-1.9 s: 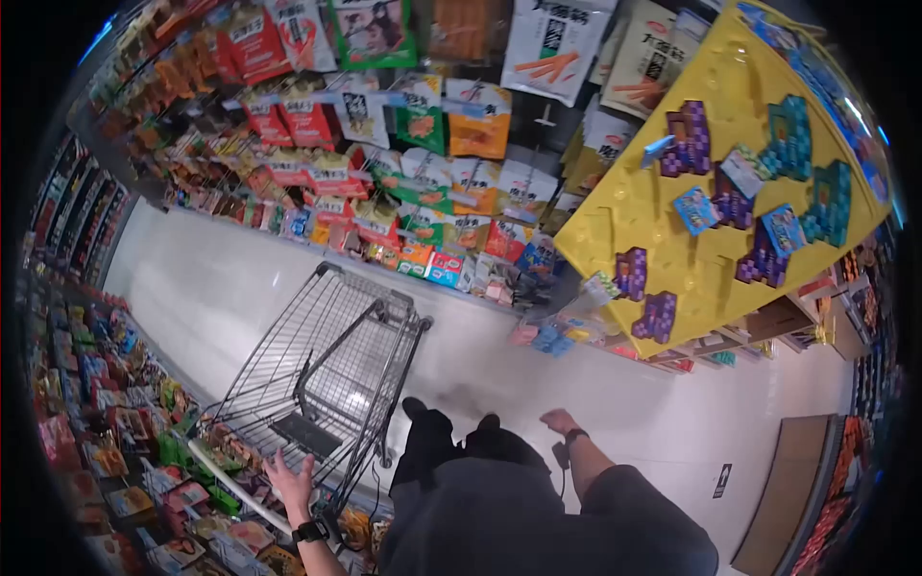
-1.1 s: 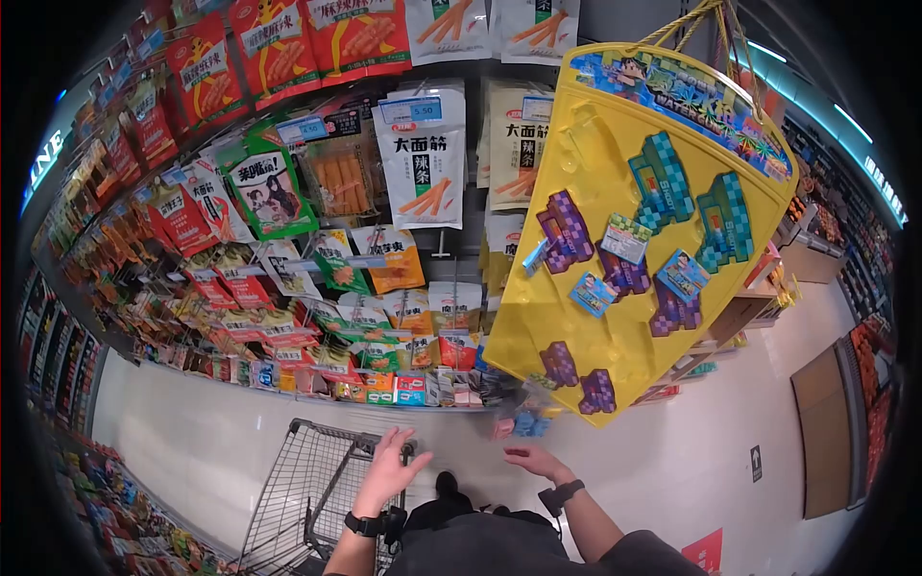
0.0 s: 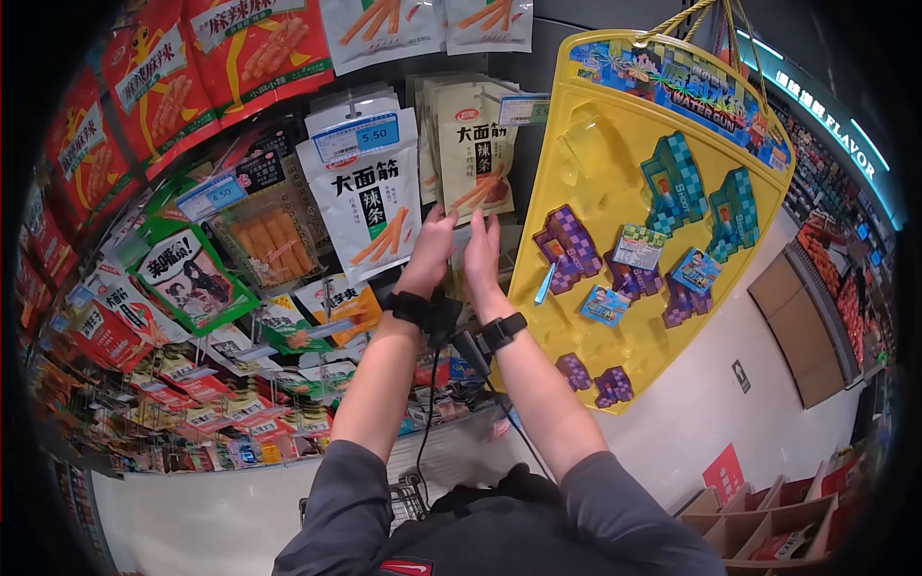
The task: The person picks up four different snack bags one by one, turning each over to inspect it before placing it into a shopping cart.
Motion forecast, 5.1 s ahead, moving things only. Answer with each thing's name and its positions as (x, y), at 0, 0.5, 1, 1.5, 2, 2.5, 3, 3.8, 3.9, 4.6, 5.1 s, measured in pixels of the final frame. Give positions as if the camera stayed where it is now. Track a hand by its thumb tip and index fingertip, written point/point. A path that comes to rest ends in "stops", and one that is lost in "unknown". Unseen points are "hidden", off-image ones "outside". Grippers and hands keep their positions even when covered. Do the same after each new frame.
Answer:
cream spicy-strip snack bag: (477, 150) (479, 159) (474, 180) (481, 198) (432, 340) (436, 396) (420, 404) (383, 434) (381, 434) (422, 402) (411, 408)
left hand: (457, 211)/(449, 208) (461, 207)/(461, 210) (428, 224)/(442, 229) (429, 254)/(440, 257) (419, 383)/(420, 360) (444, 438)/(434, 413) (435, 449)/(406, 414) (368, 448)/(396, 423) (357, 451)/(390, 422) (442, 466)/(422, 429) (433, 465)/(418, 435)
right hand: (479, 210)/(490, 213) (485, 226)/(474, 224) (493, 243)/(482, 233) (500, 284)/(479, 266) (489, 409)/(484, 382) (471, 462)/(471, 421) (470, 465)/(471, 421) (461, 521)/(454, 435) (461, 488)/(476, 412) (492, 442)/(482, 416) (481, 446)/(471, 429)

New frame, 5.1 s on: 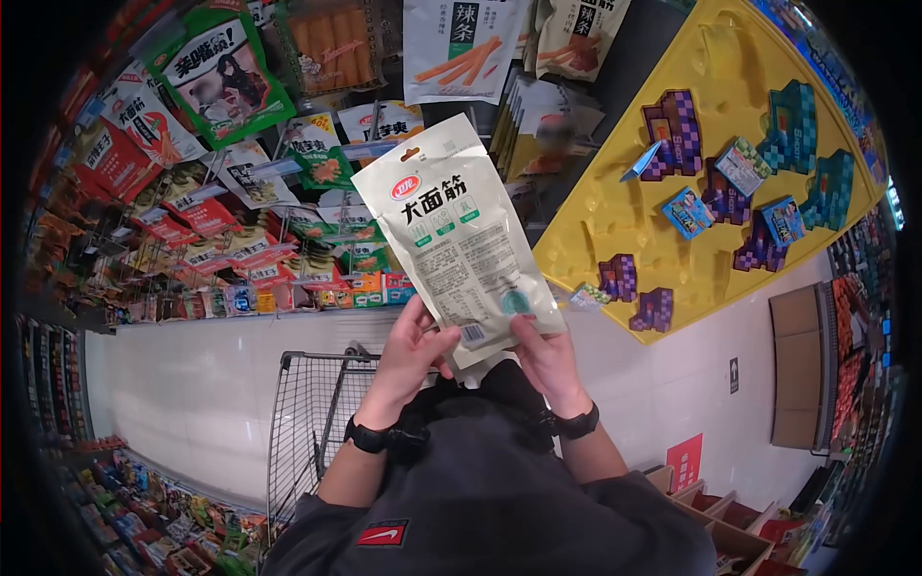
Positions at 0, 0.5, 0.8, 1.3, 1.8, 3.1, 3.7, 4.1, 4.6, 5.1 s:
cream spicy-strip snack bag: (457, 245) (460, 235) (415, 260) (450, 275) (461, 274) (476, 294) (495, 285) (501, 305) (479, 357) (408, 507)
left hand: (457, 328)/(446, 288) (453, 332)/(441, 288) (442, 332)/(440, 295) (434, 324)/(438, 296) (448, 334)/(438, 299) (426, 334)/(434, 323) (442, 332)/(442, 288) (432, 323)/(463, 305) (512, 415)/(489, 395) (401, 573)/(375, 548)
right hand: (518, 320)/(511, 297) (501, 342)/(499, 306) (468, 413)/(468, 337) (520, 344)/(515, 319) (527, 347)/(523, 328) (531, 341)/(529, 324) (554, 333)/(537, 296) (573, 332)/(545, 296) (542, 365)/(516, 344) (413, 450)/(386, 420)

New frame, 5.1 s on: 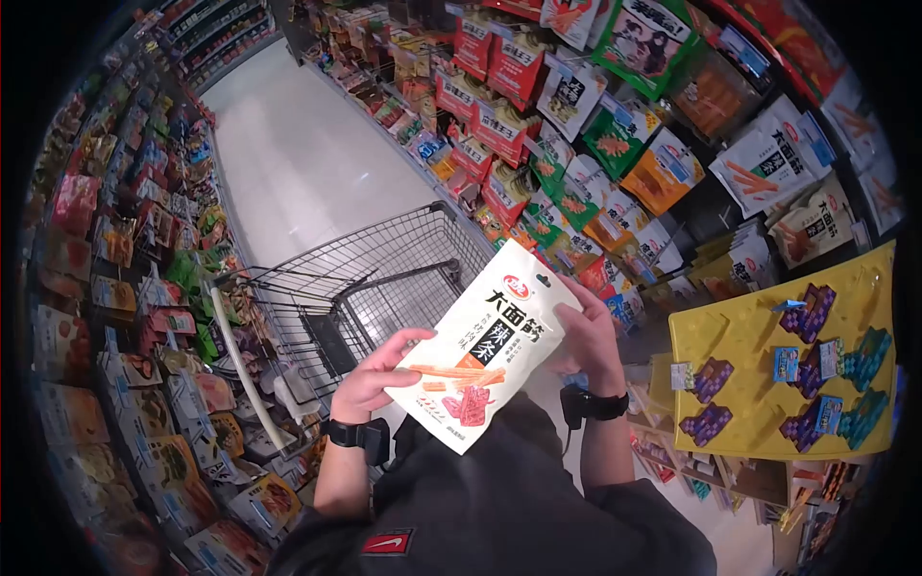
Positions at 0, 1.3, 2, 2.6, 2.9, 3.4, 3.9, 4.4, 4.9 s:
cream spicy-strip snack bag: (484, 346) (377, 331) (392, 341) (399, 344) (390, 333) (401, 325) stops
left hand: (420, 379)/(432, 338) (345, 343)/(347, 343) (367, 341)/(373, 346) (398, 350)/(397, 347) (392, 338)/(393, 335) (391, 372)/(393, 358) (377, 370)/(393, 356) (374, 343)/(382, 334) (453, 317)/(445, 296)
right hand: (561, 307)/(558, 277) (400, 309)/(401, 306) (419, 328)/(422, 328) (417, 330)/(425, 322) (418, 319)/(426, 318) (417, 315)/(423, 317) (426, 360)/(425, 342) (437, 348)/(438, 332) (537, 316)/(536, 313)

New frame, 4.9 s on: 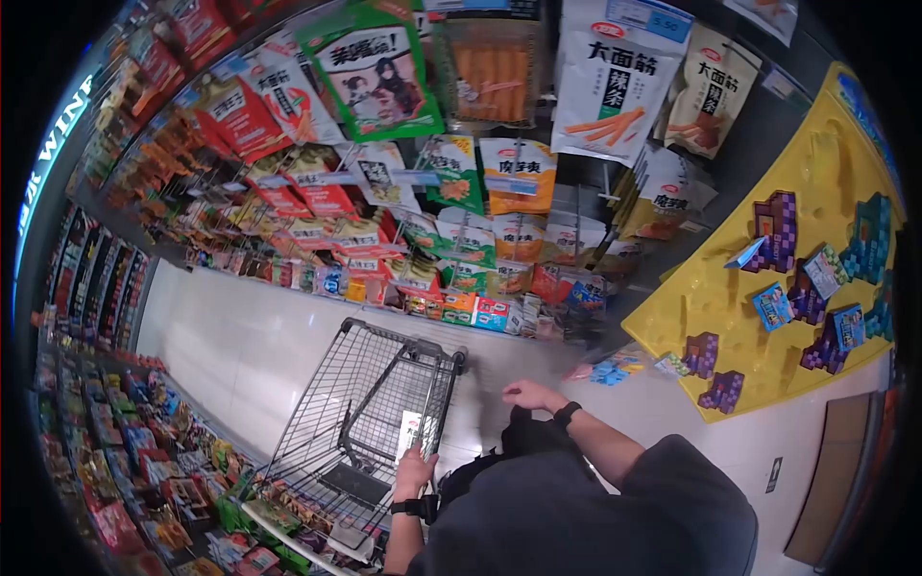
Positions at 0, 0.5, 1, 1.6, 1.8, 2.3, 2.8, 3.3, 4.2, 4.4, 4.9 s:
white spicy-strip snack bag: (614, 86) (614, 86) (611, 90) (617, 115) (617, 128) (584, 230) (570, 240) (588, 233) (576, 235) (587, 243) (580, 230)
left hand: (437, 457)/(420, 442) (570, 275)/(559, 241) (584, 149)/(552, 111) (581, 152)/(567, 129) (595, 187)/(598, 171) (556, 267)/(558, 257) (552, 280)/(550, 266) (546, 280)/(540, 246) (508, 281)/(552, 265) (540, 286)/(559, 266) (549, 297)/(546, 265)
right hand: (504, 402)/(504, 394) (602, 240)/(610, 208) (614, 145)/(641, 124) (666, 160)/(648, 156) (673, 175)/(654, 172) (592, 306)/(586, 286) (572, 323)/(573, 298) (602, 312)/(597, 293) (621, 299)/(623, 270) (608, 302)/(604, 274) (591, 317)/(600, 272)

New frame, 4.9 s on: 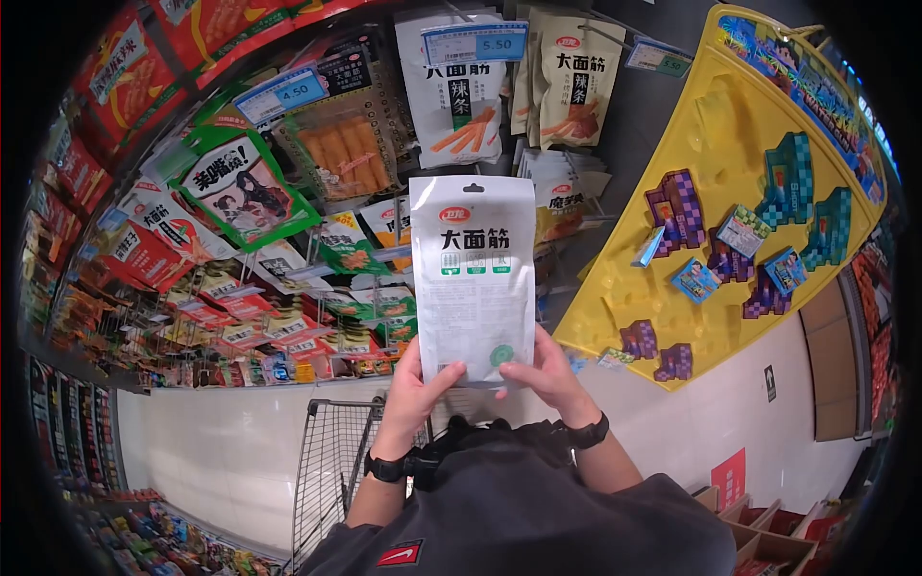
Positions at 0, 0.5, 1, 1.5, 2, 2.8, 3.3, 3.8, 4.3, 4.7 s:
white spicy-strip snack bag: (473, 282) (469, 275) (484, 297) (462, 290) (477, 384) (502, 312) (527, 335) (538, 361) (494, 371) (385, 442)
left hand: (460, 363)/(450, 330) (468, 366)/(441, 317) (447, 369)/(467, 333) (448, 354)/(438, 327) (454, 370)/(441, 345) (459, 361)/(465, 347) (458, 367)/(468, 348) (479, 378)/(484, 370) (460, 416)/(448, 391) (398, 476)/(393, 460)
right hand: (506, 366)/(504, 317) (509, 371)/(496, 326) (500, 355)/(488, 332) (518, 342)/(508, 321) (512, 358)/(505, 340) (546, 349)/(550, 309) (573, 347)/(549, 324) (575, 354)/(555, 352) (525, 358)/(514, 361) (442, 411)/(427, 417)

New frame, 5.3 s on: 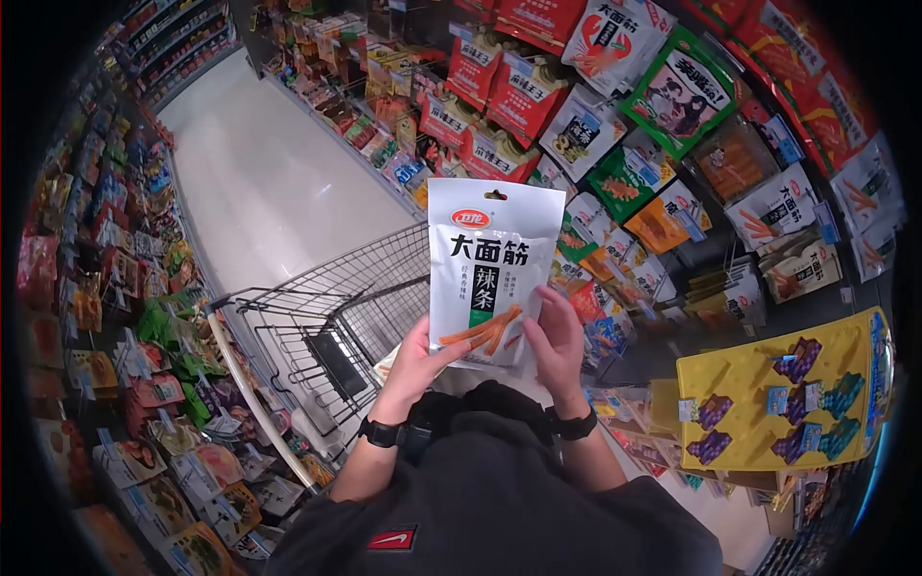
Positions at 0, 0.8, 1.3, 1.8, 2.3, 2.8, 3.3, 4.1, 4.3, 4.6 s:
white spicy-strip snack bag: (490, 276) (361, 307) (372, 337) (395, 346) (390, 353) (393, 342) (395, 340) (395, 340) hidden hidden
left hand: (467, 344)/(462, 314) (297, 355)/(294, 341) (323, 348)/(323, 354) (365, 351)/(359, 352) (370, 358)/(358, 354) (361, 345)/(360, 340) (326, 329)/(327, 321) (469, 301)/(467, 290) (594, 295)/(593, 282) (668, 293)/(668, 276)
right hand: (524, 328)/(532, 296) (389, 286)/(386, 270) (383, 308)/(382, 304) (406, 323)/(408, 321) (400, 331)/(403, 325) (411, 314)/(411, 311) (423, 304)/(419, 296) (565, 308)/(559, 299) (611, 312)/(603, 305) (671, 309)/(665, 299)

